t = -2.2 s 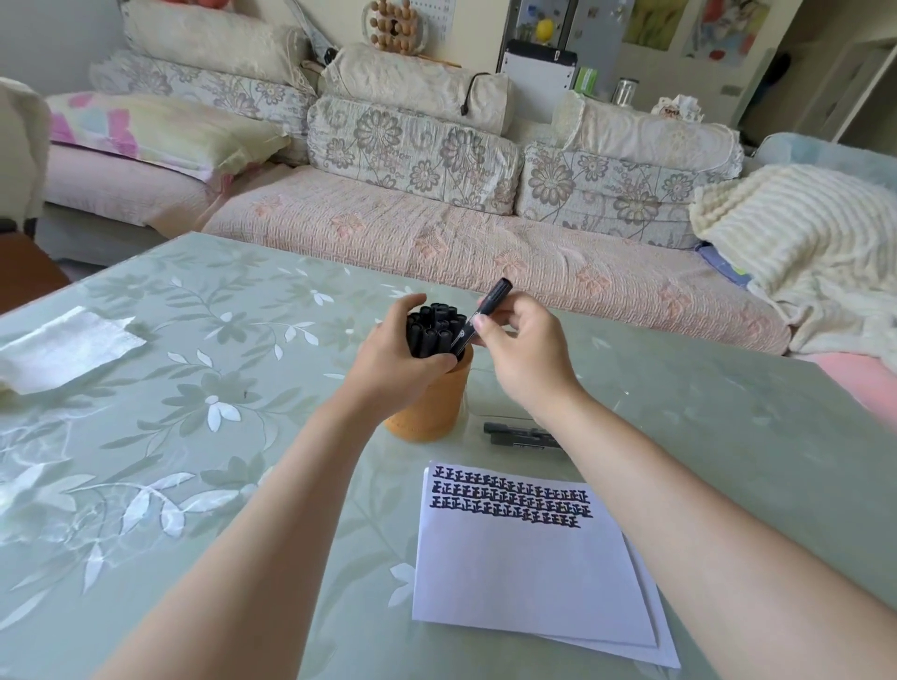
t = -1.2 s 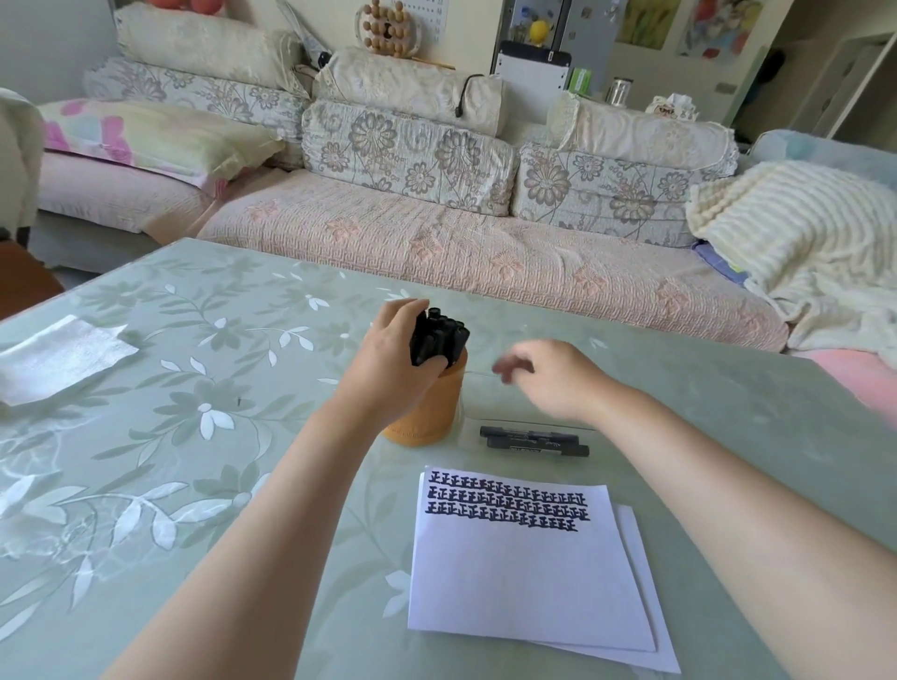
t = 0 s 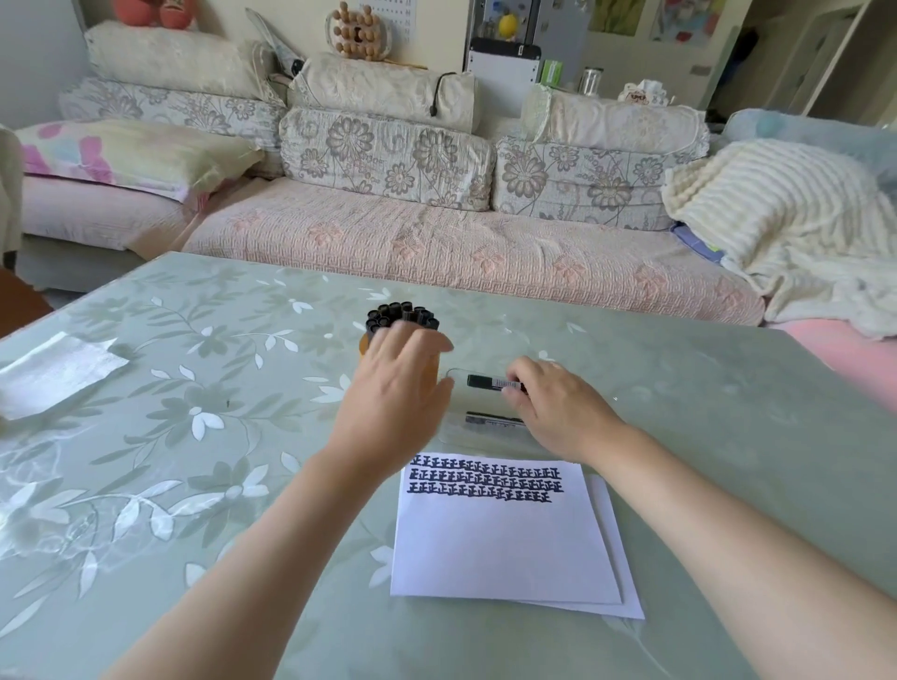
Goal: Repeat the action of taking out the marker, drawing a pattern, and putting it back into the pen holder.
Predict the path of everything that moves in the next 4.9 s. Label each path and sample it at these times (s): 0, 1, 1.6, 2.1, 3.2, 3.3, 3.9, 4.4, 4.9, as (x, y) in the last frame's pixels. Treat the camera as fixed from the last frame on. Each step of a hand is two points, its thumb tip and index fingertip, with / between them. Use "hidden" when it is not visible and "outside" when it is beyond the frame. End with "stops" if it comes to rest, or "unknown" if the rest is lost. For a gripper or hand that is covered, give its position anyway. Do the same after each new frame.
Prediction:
black marker: (505, 386) (522, 423) (583, 427) (572, 460) (524, 467) (524, 468) (550, 446) (601, 458) (628, 480)
black marker cap: hidden hidden hidden hidden (487, 463) (482, 466) (382, 448) stops
left hand: (445, 375)/(443, 347) (470, 422)/(482, 407) (547, 468)/(528, 470) (527, 458)/(544, 430) (499, 464)/(491, 475) (480, 461)/(469, 487) (383, 448)/(385, 440) (502, 498)/(508, 487) (540, 558)/(546, 528)
right hand: (506, 385)/(518, 387) (549, 441)/(544, 428) (567, 399)/(555, 405) (543, 466)/(556, 482) (522, 468)/(527, 472) (525, 472)/(520, 464) (555, 453)/(529, 438) (571, 477)/(557, 448) (579, 482)/(589, 489)

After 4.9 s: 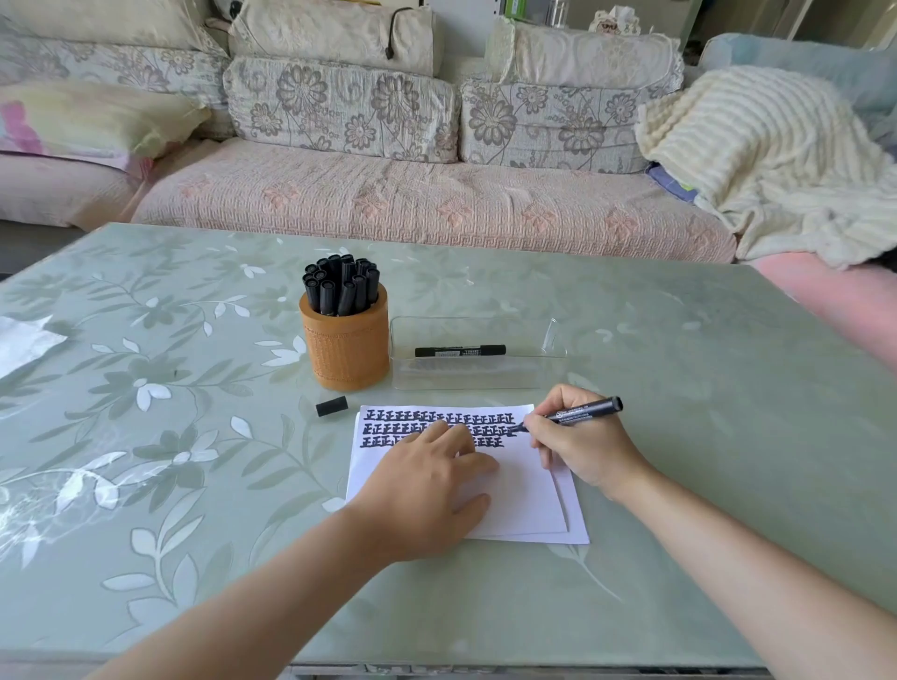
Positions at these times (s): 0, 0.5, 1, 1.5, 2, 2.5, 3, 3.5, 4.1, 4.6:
black marker: (569, 415) (559, 431) (560, 434) (559, 435) (558, 439) (552, 404) (489, 396) (464, 383) (451, 400) (435, 410)
black marker cap: (331, 407) (331, 407) (331, 407) (331, 407) (331, 407) (331, 407) (338, 404) (373, 385) (408, 397) (405, 409)
left hand: (488, 496)/(495, 468) (488, 494)/(495, 465) (487, 494)/(494, 463) (486, 495)/(493, 464) (487, 496)/(494, 464) (471, 465)/(480, 438) (339, 410)/(344, 393) (372, 396)/(379, 380) (410, 406)/(421, 396) (410, 409)/(415, 414)
right hand: (530, 423)/(539, 428) (520, 432)/(543, 434) (524, 436)/(546, 438) (525, 439)/(547, 439) (520, 441)/(541, 444) (515, 405)/(510, 398) (493, 380)/(455, 386) (467, 387)/(451, 373) (455, 411)/(439, 389) (440, 414)/(430, 408)

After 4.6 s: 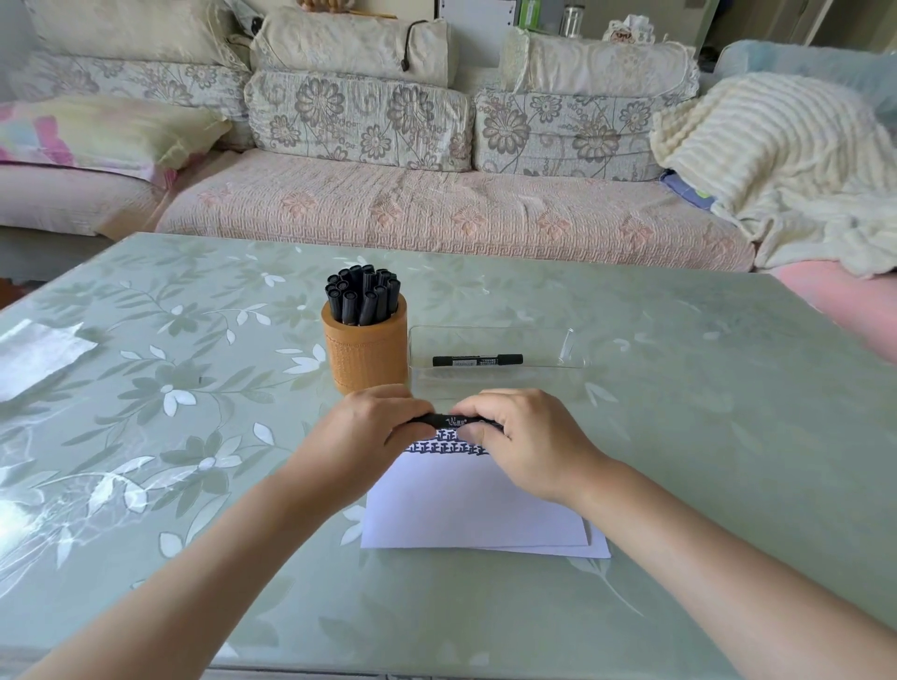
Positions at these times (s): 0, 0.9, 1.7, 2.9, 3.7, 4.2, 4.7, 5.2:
black marker: (455, 421) (424, 253) (395, 285) hidden hidden hidden hidden hidden
black marker: (478, 360) (478, 360) (478, 360) (486, 375) (547, 380) (498, 420) (487, 414) (479, 420)
black marker cap: hidden hidden hidden hidden hidden (485, 417) (473, 412) (450, 415)
left hand: (431, 419)/(436, 424) (365, 314)/(318, 262) (370, 278)/(359, 243) (452, 374)/(463, 341) (514, 396)/(506, 406) (501, 423)/(500, 414) (477, 411)/(465, 428) (451, 411)/(435, 426)
right hand: (461, 424)/(450, 418) (424, 246)/(429, 240) (402, 290)/(391, 245) (503, 374)/(482, 366) (544, 344)/(537, 356) (513, 418)/(510, 431) (508, 421)/(503, 410) (493, 416)/(481, 410)

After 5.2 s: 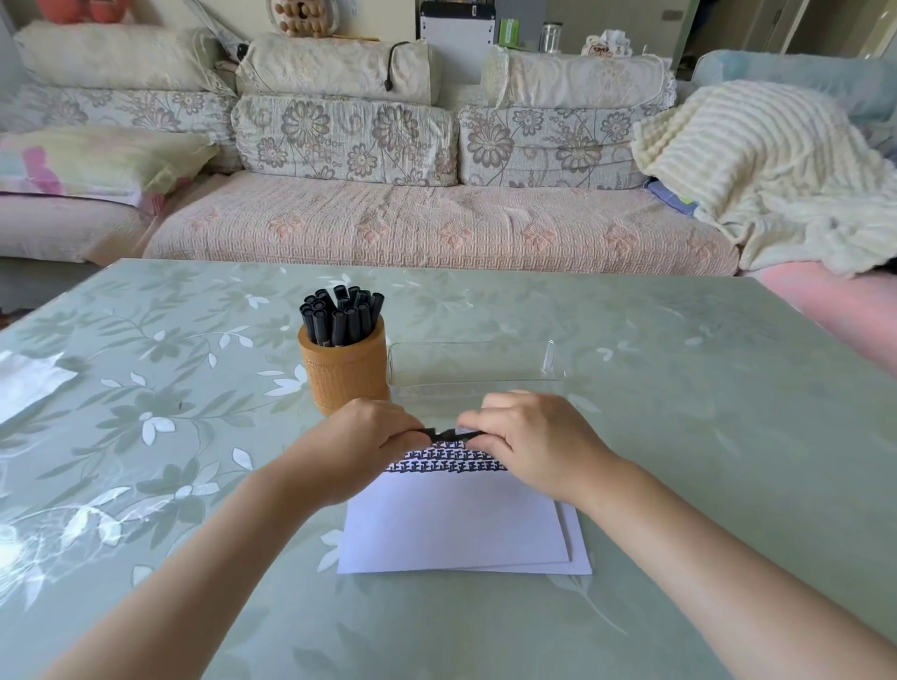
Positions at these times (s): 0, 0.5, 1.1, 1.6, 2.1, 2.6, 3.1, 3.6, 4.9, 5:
black marker: (461, 436) (476, 409) (530, 432) (568, 441) (569, 454) (567, 457) (568, 460) (570, 462) (448, 411) (449, 411)
black marker cap: (426, 435) (335, 428) (336, 440) (336, 440) (336, 440) (336, 440) (336, 440) (336, 440) (346, 421) (351, 415)
left hand: (426, 431)/(413, 446) (340, 424)/(343, 421) (438, 461)/(444, 454) (503, 518)/(505, 489) (502, 518)/(505, 486) (502, 517)/(505, 485) (503, 517)/(505, 485) (503, 518)/(505, 486) (351, 422)/(353, 410) (356, 416)/(363, 406)
right hand: (470, 433)/(459, 428) (489, 412)/(458, 376) (501, 441)/(484, 420) (533, 452)/(541, 456) (531, 460)/(554, 460) (534, 463)/(555, 460) (535, 466)/(555, 464) (531, 468)/(552, 467) (457, 420)/(440, 395) (459, 417)/(434, 400)

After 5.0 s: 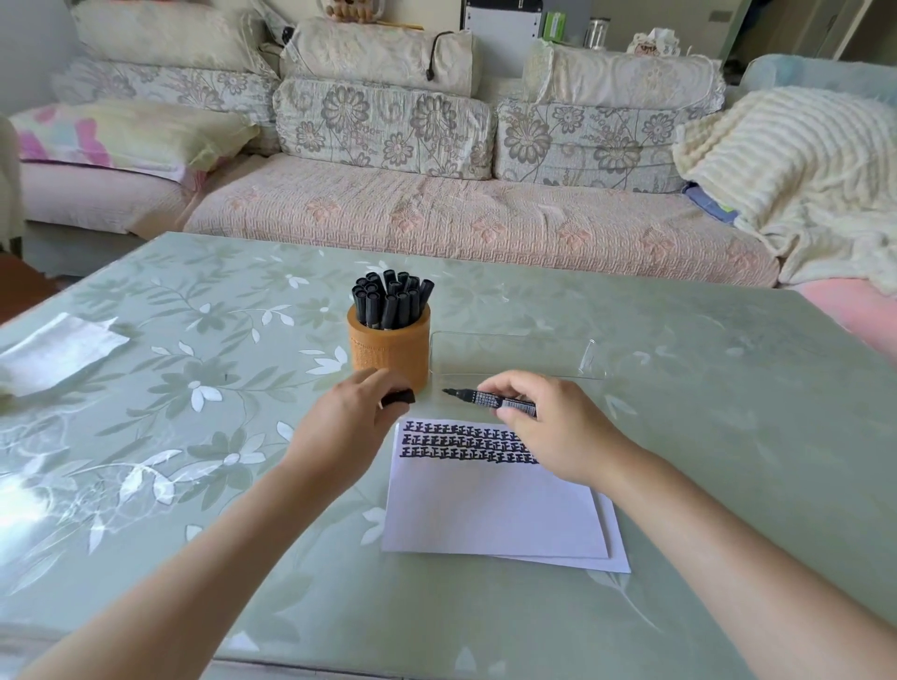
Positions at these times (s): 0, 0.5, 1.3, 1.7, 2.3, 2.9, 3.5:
black marker: (492, 401) (481, 408) (474, 412) (487, 333) (439, 273) (418, 278) (407, 285)
black marker cap: (399, 397) (426, 407) (451, 409) hidden hidden hidden hidden
left hand: (402, 399)/(409, 389) (429, 409)/(438, 402) (455, 406)/(461, 411) (385, 291)/(387, 263) (401, 318)/(377, 268) (400, 309)/(382, 258) (394, 292)/(383, 260)
right hand: (503, 408)/(479, 389) (498, 412)/(470, 400) (483, 413)/(472, 414) (489, 345)/(480, 341) (433, 272)/(434, 272) (415, 267)/(419, 257) (404, 290)/(403, 253)

